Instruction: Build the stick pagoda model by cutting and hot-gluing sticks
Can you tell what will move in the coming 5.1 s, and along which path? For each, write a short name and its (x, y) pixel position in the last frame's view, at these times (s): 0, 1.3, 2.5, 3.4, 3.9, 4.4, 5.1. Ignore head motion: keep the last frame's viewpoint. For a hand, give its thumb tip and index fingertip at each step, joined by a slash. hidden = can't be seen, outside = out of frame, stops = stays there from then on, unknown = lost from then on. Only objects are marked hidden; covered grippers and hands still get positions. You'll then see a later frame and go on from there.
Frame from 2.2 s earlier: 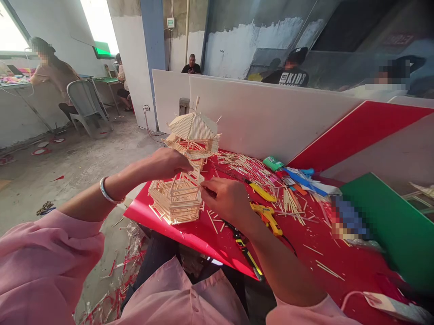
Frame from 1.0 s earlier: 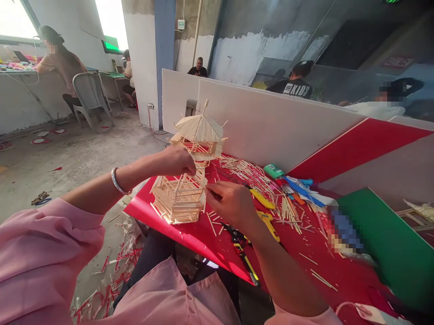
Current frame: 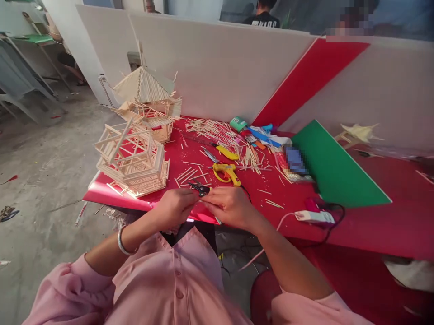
black and yellow cutting pliers: (200, 190) (212, 196) (210, 199) stops
yellow hot glue gun: (227, 172) (227, 172) (227, 172) (227, 172) (227, 172) (233, 163) (170, 120)
short wooden stick: (200, 200) (191, 180) (192, 186) (191, 189) (190, 179) (147, 184) (153, 171)
left hand: (196, 199)/(199, 205) (195, 179)/(196, 187) (199, 187)/(194, 195) (193, 188)/(195, 188) (186, 194)/(195, 189) (145, 180)/(149, 177) (150, 170)/(158, 171)
right hand: (205, 201)/(198, 201) (220, 212)/(210, 190) (217, 212)/(209, 193) (208, 205)/(211, 192) (234, 178)/(236, 171) (236, 175)/(234, 171) (177, 133)/(182, 134)

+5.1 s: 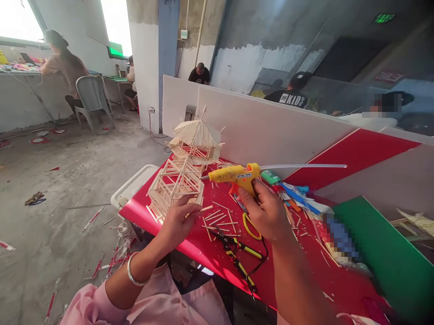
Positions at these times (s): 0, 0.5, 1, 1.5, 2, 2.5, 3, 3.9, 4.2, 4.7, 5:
yellow hot glue gun: (237, 176) (222, 168) (205, 168) (205, 167) (205, 167) (206, 168) (206, 173) (209, 188) (210, 190) (274, 245) (266, 256)
short wooden stick: (202, 210) (173, 210) (161, 204) (163, 203) (164, 202) (164, 202) (164, 204) (165, 206) (165, 207) (173, 213) (183, 215)
left hand: (200, 209)/(206, 212) (176, 211)/(179, 218) (161, 212)/(163, 218) (166, 208)/(164, 210) (166, 209)/(165, 210) (166, 208)/(165, 210) (166, 208)/(165, 211) (167, 212)/(166, 215) (167, 212)/(166, 215) (173, 221)/(172, 225) (183, 225)/(182, 229)
right hand: (239, 187)/(238, 186) (215, 185)/(231, 175) (211, 178)/(220, 167) (212, 178)/(218, 166) (212, 177)/(218, 167) (214, 178)/(218, 168) (216, 184)/(219, 173) (220, 198)/(223, 188) (221, 200)/(224, 191) (266, 251)/(273, 255) (255, 233)/(250, 231)

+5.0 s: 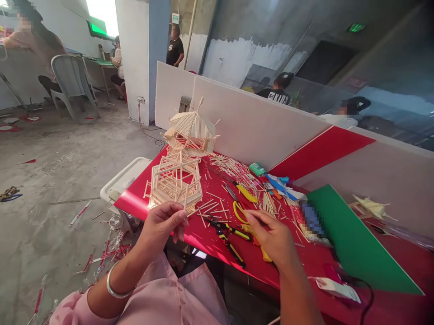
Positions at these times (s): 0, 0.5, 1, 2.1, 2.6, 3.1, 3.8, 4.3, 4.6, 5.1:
short wooden stick: (185, 202) (187, 207) (193, 224) (185, 172) (185, 171) (184, 171) (184, 172) stops
left hand: (186, 211)/(184, 216) (182, 215)/(183, 224) (175, 221)/(182, 223) (180, 199)/(177, 203) (185, 197)/(184, 193) (185, 194)/(184, 197) (184, 194)/(182, 198) (183, 196)/(180, 198) (184, 194)/(180, 199) (182, 188)/(178, 203)
right hand: (248, 216)/(243, 215) (178, 204)/(189, 211) (179, 218)/(189, 232) (182, 173)/(190, 180) (181, 170)/(192, 176) (180, 170)/(192, 175) (182, 165)/(184, 173) (188, 184)/(176, 174) stops

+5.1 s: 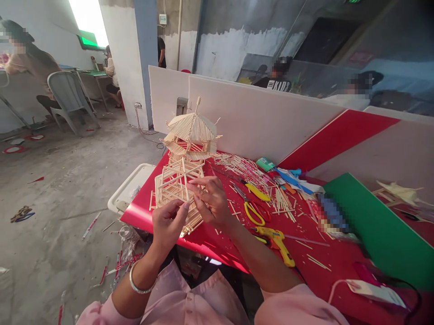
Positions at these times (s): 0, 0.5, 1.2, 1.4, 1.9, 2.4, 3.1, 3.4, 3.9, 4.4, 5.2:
hexagonal stick pagoda frame: (179, 192) (179, 192) (179, 192) (179, 192) (188, 192) (194, 188) stops
short wooden stick: hidden hidden hidden hidden hidden hidden (231, 198) (231, 198) (245, 186) (204, 174) (202, 178)
left hand: (188, 201)/(186, 218) (187, 201)/(184, 221) (178, 209)/(177, 204) (171, 224)/(169, 233) (167, 209)/(170, 207) (181, 220)/(179, 219) (235, 237)/(232, 231) (233, 240)/(231, 239) (213, 213)/(213, 216) (203, 201)/(196, 196) (203, 206)/(201, 213)
right hand: (197, 196)/(183, 185) (196, 197)/(183, 184) (220, 200)/(226, 179) (213, 209)/(212, 191) (205, 228)/(209, 202) (212, 246)/(212, 225) (265, 210)/(260, 208) (232, 200)/(226, 196) (246, 190)/(242, 194) (209, 184)/(217, 191) (213, 198)/(219, 204)

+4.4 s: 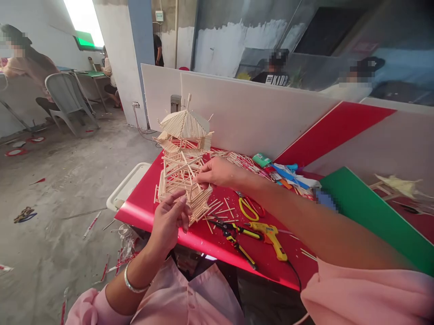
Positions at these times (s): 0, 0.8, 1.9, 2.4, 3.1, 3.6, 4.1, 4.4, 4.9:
left hand: (188, 196)/(185, 192) (187, 201)/(188, 209) (235, 240)/(237, 239) (240, 248)/(240, 251) (246, 238)/(247, 239) (241, 225)/(239, 223) (235, 228)/(235, 227) (242, 208)/(236, 195) (237, 190)/(233, 186)
right hand: (196, 180)/(203, 187) (200, 193)/(205, 199) unknown

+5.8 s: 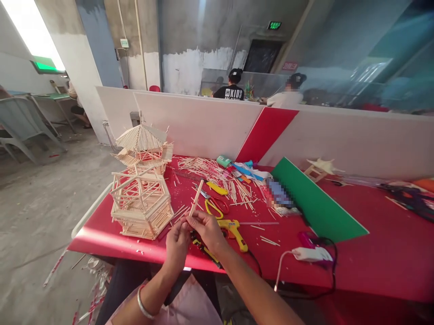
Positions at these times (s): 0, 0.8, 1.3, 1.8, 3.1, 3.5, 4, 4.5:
long wooden stick: (196, 200) (292, 194) (197, 212) (153, 215) (146, 208) stops
left hand: (188, 222)/(190, 226) (203, 187)/(199, 184) (194, 212)/(196, 223) (148, 229)/(155, 229) (134, 207)/(144, 221) (133, 206)/(141, 221) (141, 202)/(146, 213) (140, 203)/(150, 210)
right hand: (187, 213)/(184, 212) (339, 184)/(325, 186) (212, 188)/(209, 186) (193, 170)/(195, 169) (138, 197)/(147, 207) (135, 197)/(147, 206) (136, 197)/(140, 206) (137, 198)/(139, 204)

